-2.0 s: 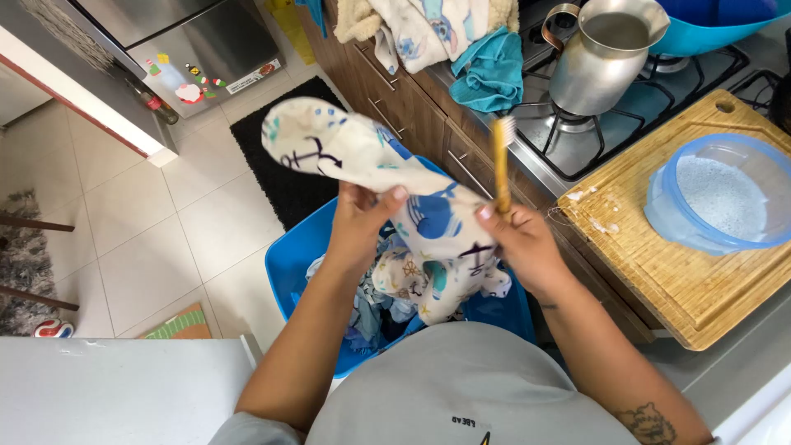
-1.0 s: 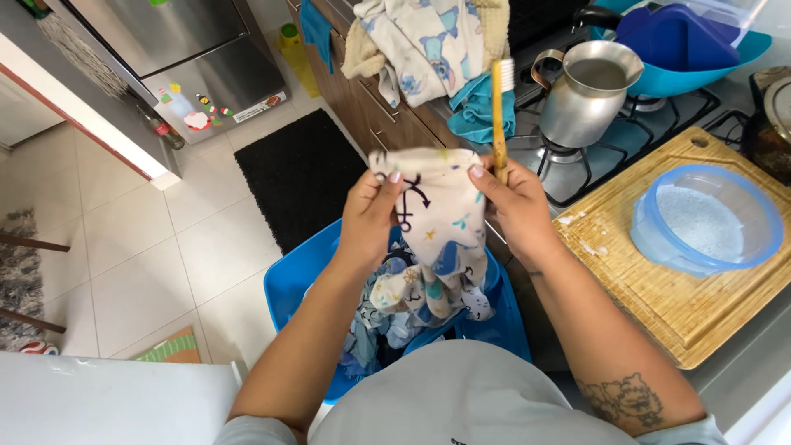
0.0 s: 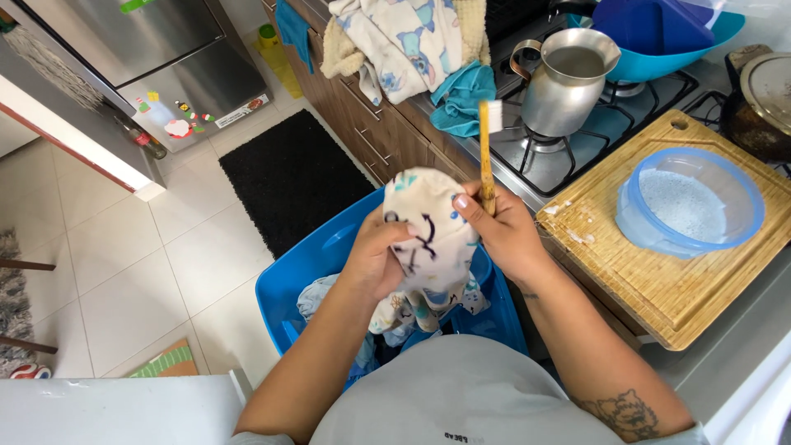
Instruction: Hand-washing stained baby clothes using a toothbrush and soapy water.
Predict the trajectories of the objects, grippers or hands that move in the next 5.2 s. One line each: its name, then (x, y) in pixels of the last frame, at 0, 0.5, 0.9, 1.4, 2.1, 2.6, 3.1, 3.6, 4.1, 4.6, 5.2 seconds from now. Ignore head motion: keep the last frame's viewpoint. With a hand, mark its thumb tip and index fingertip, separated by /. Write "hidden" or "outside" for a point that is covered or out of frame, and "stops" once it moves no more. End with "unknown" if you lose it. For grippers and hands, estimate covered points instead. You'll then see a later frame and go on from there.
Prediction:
white baby garment with anchor and whale print: (429, 245) (457, 268) (459, 277) (464, 271) (462, 261) (460, 255) (460, 253) (457, 252) (461, 254) (479, 271) (480, 268)
wooden toothbrush: (486, 158) (498, 189) (612, 204) (719, 210) (695, 240) (735, 223) (506, 259) (476, 260) (477, 258) (727, 216) (704, 235)
left hand: (412, 227)/(426, 198) (426, 231)/(458, 228) (416, 233)/(454, 233) (424, 229)/(460, 223) (421, 222)/(461, 216) (418, 220)/(458, 213) (415, 222)/(459, 214) (411, 223)/(460, 215) (416, 225)/(468, 218) (434, 235)/(482, 229) (438, 230)/(483, 225)
right hand: (460, 201)/(456, 201) (483, 227)/(485, 221) (671, 224)/(660, 223) (745, 232)/(747, 225) (726, 246)/(729, 236) (764, 265)/(757, 249) (533, 301)/(530, 282) (522, 293)/(515, 268) (537, 287)/(531, 273) (760, 236)/(763, 230) (732, 246)/(733, 237)

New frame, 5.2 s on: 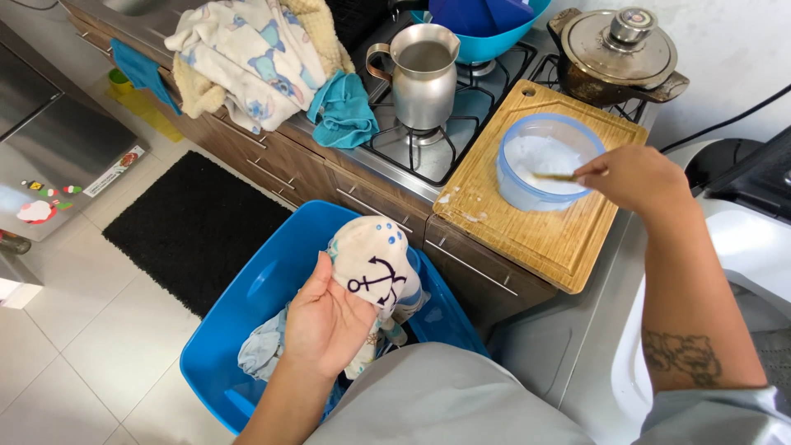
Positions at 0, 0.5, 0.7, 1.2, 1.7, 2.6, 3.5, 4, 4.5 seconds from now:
white baby garment with anchor and whale print: (376, 274) (371, 264) (372, 257) (353, 261) (361, 261) (366, 261) (355, 262) (345, 264) (366, 264)
wooden toothbrush: (562, 177) (511, 189) (402, 261) (406, 265) (408, 240) (380, 261) (413, 270) (396, 286) (379, 250)
left hand: (322, 252)/(367, 231) (321, 244)/(366, 225) (318, 242)/(362, 221) (296, 246)/(344, 221) (304, 244)/(352, 221) (309, 245)/(352, 216) (289, 241)/(329, 204) (279, 239)/(315, 200) (309, 242)/(341, 209)
right hand: (583, 180)/(583, 172) (561, 222)/(551, 213) (460, 278)/(447, 260) (457, 281)/(442, 263) (445, 265)/(434, 244) (437, 277)/(427, 256) (465, 281)/(456, 265) (450, 300)/(440, 279) (427, 272)/(417, 252)

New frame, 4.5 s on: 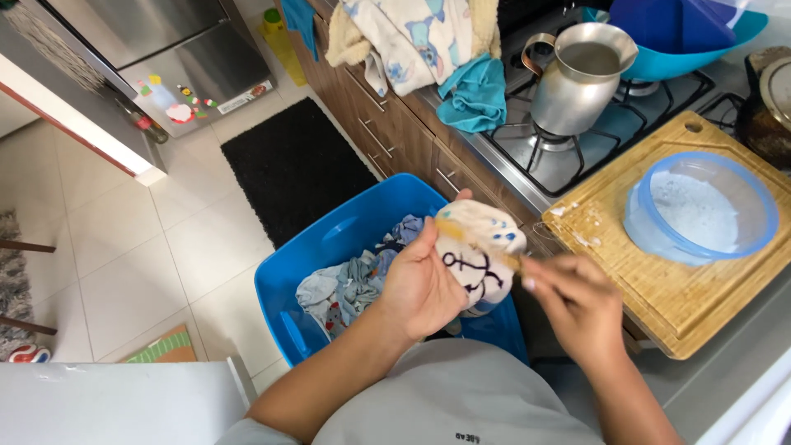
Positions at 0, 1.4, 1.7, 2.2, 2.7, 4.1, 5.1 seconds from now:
white baby garment with anchor and whale print: (477, 256) (451, 257) (442, 242) (438, 232) (425, 223) (453, 266) (446, 252)
wooden toothbrush: (486, 247) (641, 114) (501, 179) (550, 150) (507, 167) (728, 234) (499, 243)
left hand: (429, 216)/(470, 195) (420, 224)/(443, 223) (405, 206)/(433, 194) (401, 176)/(421, 164) (375, 163)/(410, 155) (417, 223)/(457, 216) (407, 207)/(449, 199)
right hand: (528, 287)/(527, 263) (553, 184)/(579, 195) (487, 238)/(507, 234) (505, 204)/(530, 216) (469, 233)/(497, 236) (756, 238)/(773, 240) (550, 284)/(536, 262)

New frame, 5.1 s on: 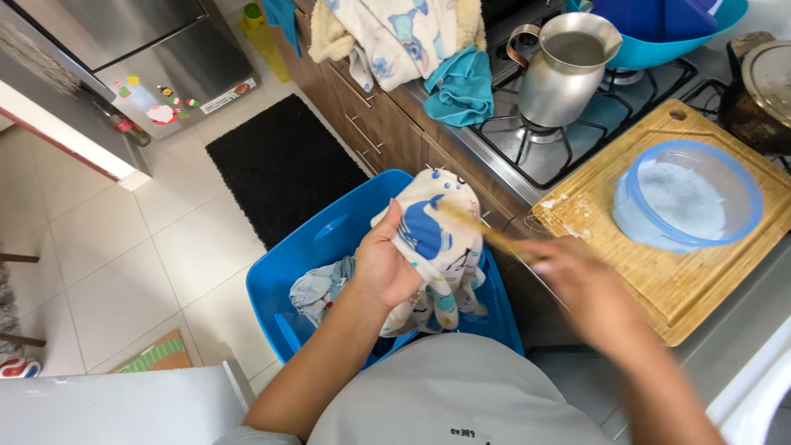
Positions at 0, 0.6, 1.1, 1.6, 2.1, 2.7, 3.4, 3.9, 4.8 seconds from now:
white baby garment with anchor and whale print: (435, 244) (426, 246) (427, 245) (426, 248) (438, 250) (446, 256) (408, 256) (413, 253) (428, 260)
wooden toothbrush: (488, 232) (477, 237) (488, 239) (484, 236) (493, 232) (544, 210) (733, 215) (713, 206) (716, 210)
left hand: (394, 199)/(436, 190) (379, 207)/(426, 199) (376, 206)/(427, 197) (379, 205)/(430, 197) (393, 205)/(447, 200) (403, 213)/(455, 212) (381, 235)/(365, 225) (404, 209)/(403, 196) (411, 204)/(431, 202)
right hand: (540, 271)/(525, 250) (513, 277)/(498, 264) (520, 282)/(514, 272) (512, 273)/(505, 265) (521, 273)/(508, 265) (592, 254)/(588, 243) (776, 212)/(789, 214) (744, 203)/(745, 203) (735, 209)/(738, 211)

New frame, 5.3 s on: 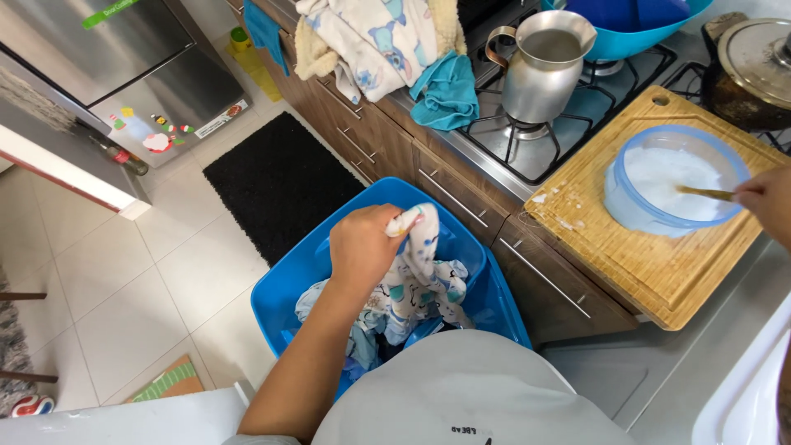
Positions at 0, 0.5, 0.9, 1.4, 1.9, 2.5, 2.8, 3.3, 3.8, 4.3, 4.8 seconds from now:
white baby garment with anchor and whale print: (418, 269) (416, 273) (430, 247) (421, 247) (425, 247) (432, 250) (435, 252) (453, 272) (522, 268) (546, 258) (543, 259)
wooden toothbrush: (709, 193) (712, 182) (464, 235) (445, 246) (453, 241) (496, 207) (512, 183) (526, 222) (607, 225) (580, 220) (770, 196)
left hand: (414, 221)/(403, 217) (411, 220)/(398, 219) (389, 204)/(395, 216) (396, 222)/(388, 184) (396, 223)/(398, 190) (404, 206)/(404, 165) (392, 205)/(380, 181) (408, 239)/(415, 226) (513, 217)/(512, 194) (566, 239)/(536, 167) (573, 249)/(571, 211)
right hand: (733, 188)/(734, 192) (750, 213)/(741, 211) (494, 274)/(489, 256) (472, 288)/(471, 268) (475, 280)/(472, 261) (489, 246)/(489, 236) (485, 229)/(481, 234) (506, 265)/(503, 262) (591, 262)/(607, 256) (606, 256)/(632, 246) (752, 235)/outside

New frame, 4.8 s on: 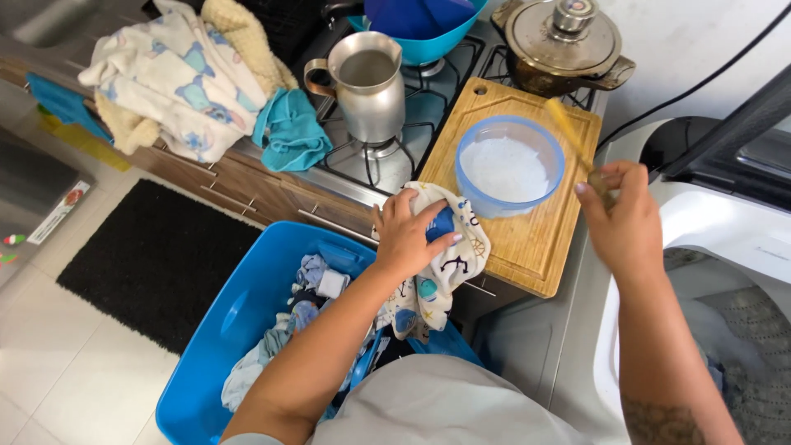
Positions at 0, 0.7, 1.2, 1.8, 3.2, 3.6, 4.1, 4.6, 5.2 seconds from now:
wooden toothbrush: (580, 151) (585, 115) (480, 219) (463, 184) (545, 154) (518, 220) (520, 236) (518, 229) (508, 215)
translucent blue plastic tub of soapy water: (509, 167) (530, 153) stops
left hand: (456, 239)/(444, 205) (456, 230)/(453, 210) (421, 211)/(419, 196) (428, 193)/(418, 192) (470, 250)/(461, 201) (470, 259)/(456, 186) (470, 261)/(450, 175) (468, 260)/(452, 178) (470, 262)/(447, 182)
right hand: (578, 187)/(611, 171) (581, 156)/(579, 156) (489, 238)/(509, 236) (487, 213)/(501, 206) (570, 156)/(572, 159) (542, 248)/(540, 234) (547, 272)/(538, 260) (542, 254)/(539, 239) (513, 227)/(515, 217)

